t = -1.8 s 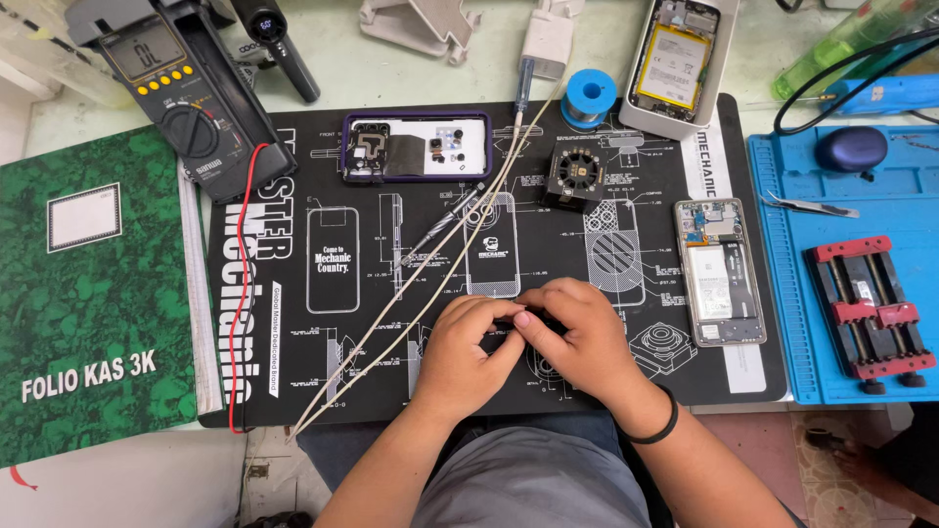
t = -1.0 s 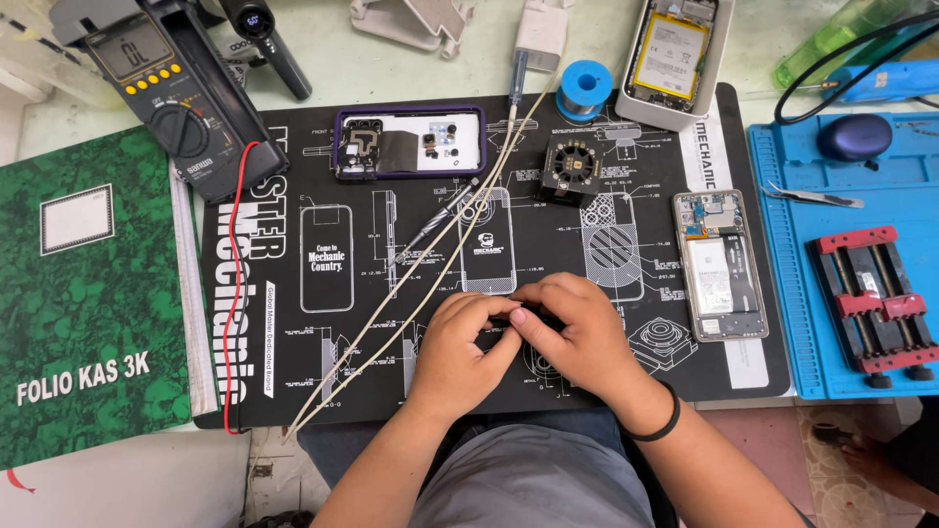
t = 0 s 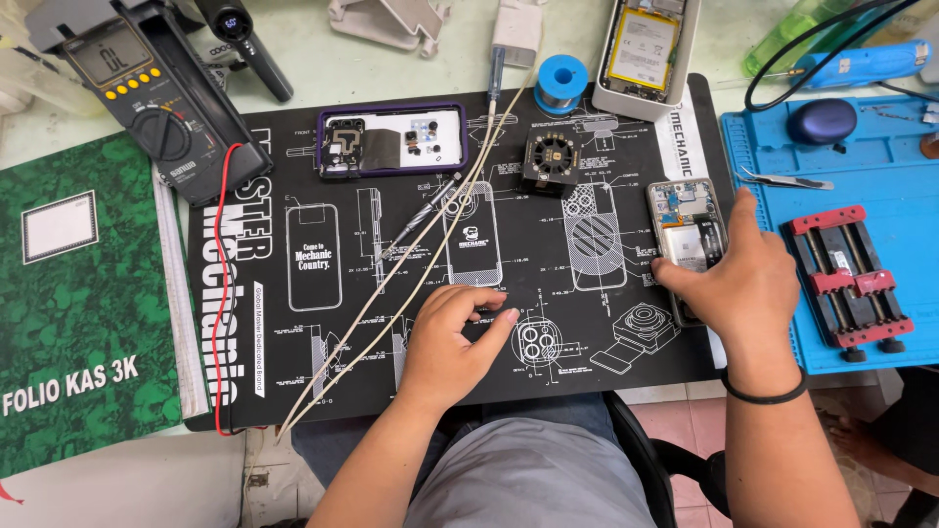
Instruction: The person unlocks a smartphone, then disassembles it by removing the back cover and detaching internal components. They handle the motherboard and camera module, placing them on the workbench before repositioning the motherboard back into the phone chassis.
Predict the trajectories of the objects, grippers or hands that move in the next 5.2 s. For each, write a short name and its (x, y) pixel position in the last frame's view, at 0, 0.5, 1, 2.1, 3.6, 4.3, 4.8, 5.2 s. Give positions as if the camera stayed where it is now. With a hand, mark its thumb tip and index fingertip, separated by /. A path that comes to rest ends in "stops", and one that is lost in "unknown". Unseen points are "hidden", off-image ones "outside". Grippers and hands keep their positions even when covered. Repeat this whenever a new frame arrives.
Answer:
silver smartphone with exposed internals: (693, 251) (585, 284) (535, 303) (545, 289) (535, 266) stops
left hand: (512, 316)/(503, 301) (562, 340)/(527, 252) (545, 383)/(536, 263) (572, 364)/(515, 247) (514, 317)/(502, 257) (521, 329)/(504, 261) (515, 291)/(514, 266) (513, 298)/(522, 265)
right hand: (659, 271)/(753, 189) (606, 303)/(577, 233) (539, 352)/(536, 268) (575, 306)/(548, 254) (552, 331)/(577, 225) (558, 333)/(581, 234) (550, 333)/(572, 234) (561, 329)/(576, 236)

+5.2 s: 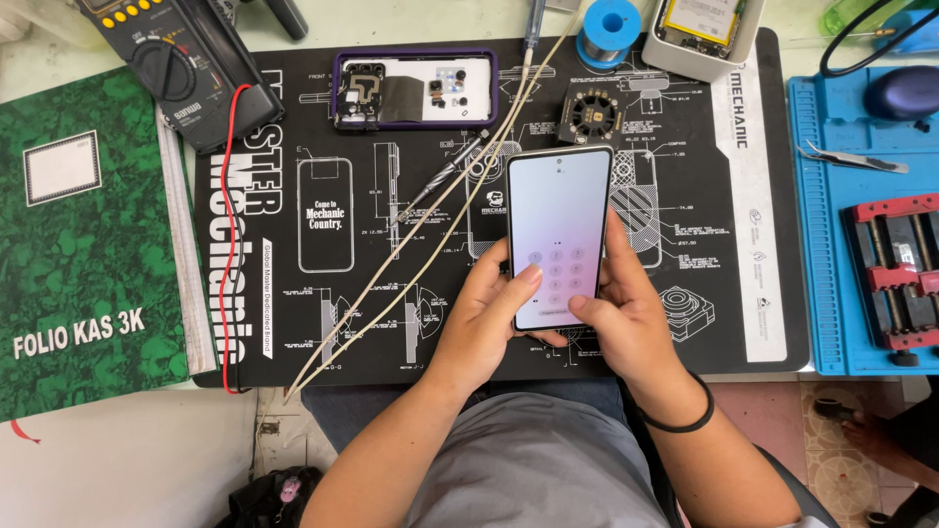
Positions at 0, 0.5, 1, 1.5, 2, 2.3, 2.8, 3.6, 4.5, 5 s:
left hand: (532, 272)/(543, 237) (535, 286)/(545, 225) (532, 297)/(538, 223) (542, 294)/(541, 228) (544, 315)/(543, 234) (544, 309)/(543, 227) (541, 308)/(518, 215) (536, 318)/(522, 214) (535, 323)/(528, 210) (542, 303)/(530, 217)
right hand: (578, 306)/(603, 209) (577, 308)/(601, 211) (578, 311)/(602, 212) (579, 305)/(603, 212) (550, 266)/(580, 232) (565, 276)/(583, 221) (581, 304)/(584, 220) (579, 313)/(586, 216) stops

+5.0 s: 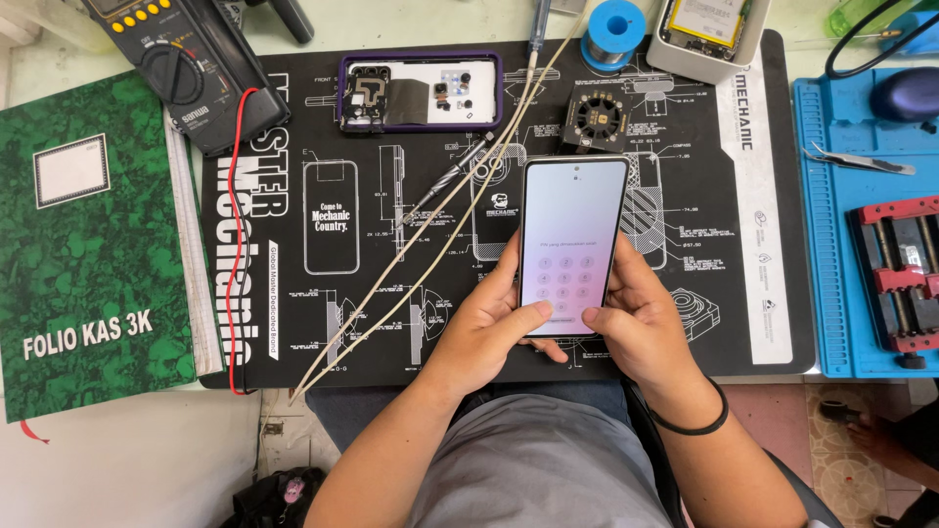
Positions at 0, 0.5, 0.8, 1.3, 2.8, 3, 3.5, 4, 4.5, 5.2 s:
left hand: (546, 305)/(534, 219) (547, 296)/(538, 222) (548, 310)/(532, 222) (548, 315)/(534, 223) stops
right hand: (590, 316)/(594, 222) (587, 311)/(596, 225) (571, 288)/(588, 240) (568, 281)/(589, 243) (578, 316)/(588, 226) (584, 317)/(588, 226) (587, 321)/(589, 229) (583, 320)/(590, 229) (581, 317)/(590, 230) (578, 289)/(585, 255)

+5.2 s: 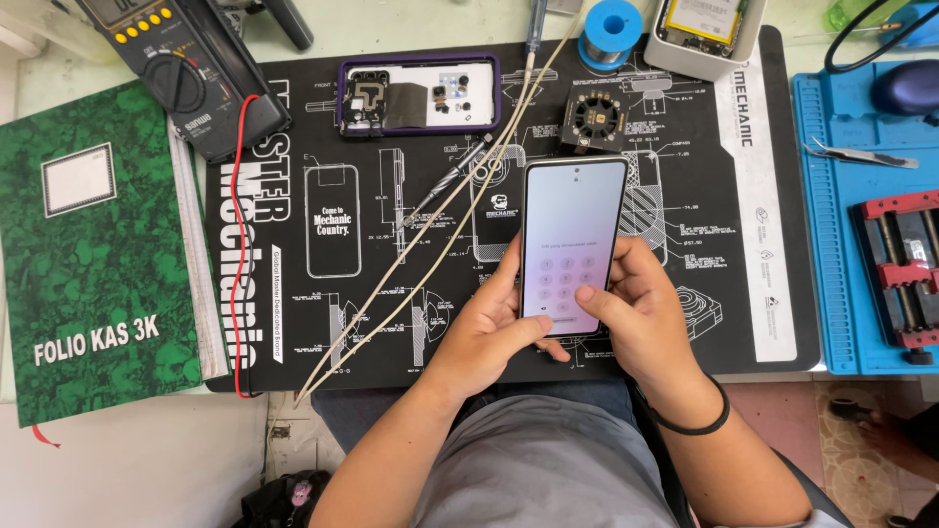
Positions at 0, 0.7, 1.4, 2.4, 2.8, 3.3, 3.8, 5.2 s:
silver smartphone with exposed internals: (572, 249) (577, 250) (570, 251) (569, 247) (568, 247) (568, 249) (569, 251) (539, 228)
left hand: (546, 320)/(531, 223) (555, 317)/(536, 223) (550, 304)/(533, 220) (549, 311)/(530, 221) (548, 313)/(530, 219) (547, 316)/(529, 221) (547, 316)/(531, 223) (528, 288)/(511, 203)
right hand: (580, 289)/(587, 254) (562, 269)/(587, 257) (571, 292)/(583, 254) (580, 292)/(584, 246) (594, 315)/(586, 231) (585, 318)/(587, 233) (588, 322)/(585, 233) (578, 261)/(552, 224)

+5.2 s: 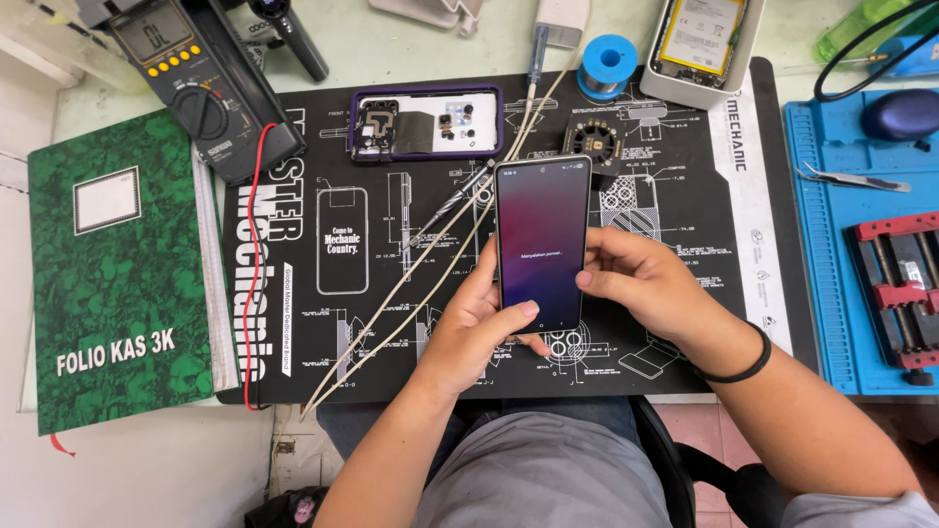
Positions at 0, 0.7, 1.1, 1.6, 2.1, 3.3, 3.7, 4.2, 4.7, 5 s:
silver smartphone with exposed internals: (541, 246) (543, 252) (543, 251) (543, 253) (542, 252) (544, 252) (540, 246) (542, 253) (542, 286) (556, 302)
left hand: (530, 305)/(515, 222) (533, 313)/(515, 228) (532, 314)/(521, 230) (528, 320)/(513, 231) (530, 320)/(514, 230) (531, 320)/(518, 229) (524, 305)/(513, 224) (560, 301)/(527, 206) (498, 272)/(566, 287) (505, 289)/(569, 286)
right hand: (580, 279)/(554, 243) (583, 293)/(560, 242) (583, 297)/(563, 243) (583, 296)/(561, 249) (582, 294)/(559, 249) (583, 293)/(561, 249) (551, 336)/(557, 222) (573, 317)/(565, 237) (540, 344)/(546, 287) (565, 294)/(574, 278)

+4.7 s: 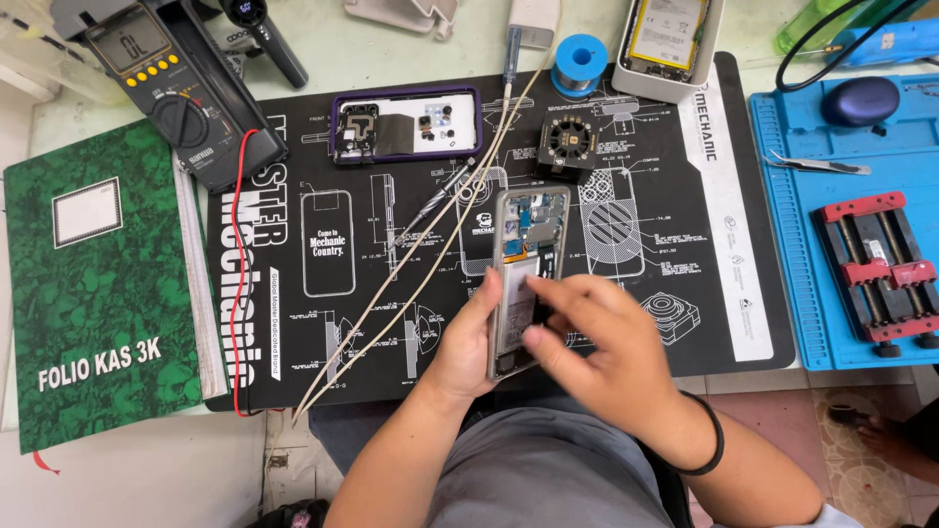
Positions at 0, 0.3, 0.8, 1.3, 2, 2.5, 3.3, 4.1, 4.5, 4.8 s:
silver smartphone with exposed internals: (528, 282) (543, 297) (554, 306) (556, 305) (548, 305) (549, 306) (550, 306) (561, 316) stops
left hand: (485, 270)/(552, 282) (492, 286)/(555, 280) (504, 284)/(579, 289) (507, 281)/(585, 291) (487, 283)/(568, 277) (489, 285)/(578, 281) (494, 286)/(581, 285) (508, 296)/(583, 296) (512, 299)/(587, 298) (516, 301)/(589, 299)
right hand: (529, 338)/(531, 281) (550, 287)/(558, 271) (551, 289)/(557, 269) (552, 286)/(560, 270) (564, 298)/(570, 273) (578, 284)/(585, 264) (581, 284)/(592, 262) (591, 290)/(598, 270) (592, 294)/(602, 274) (595, 299)/(602, 279)

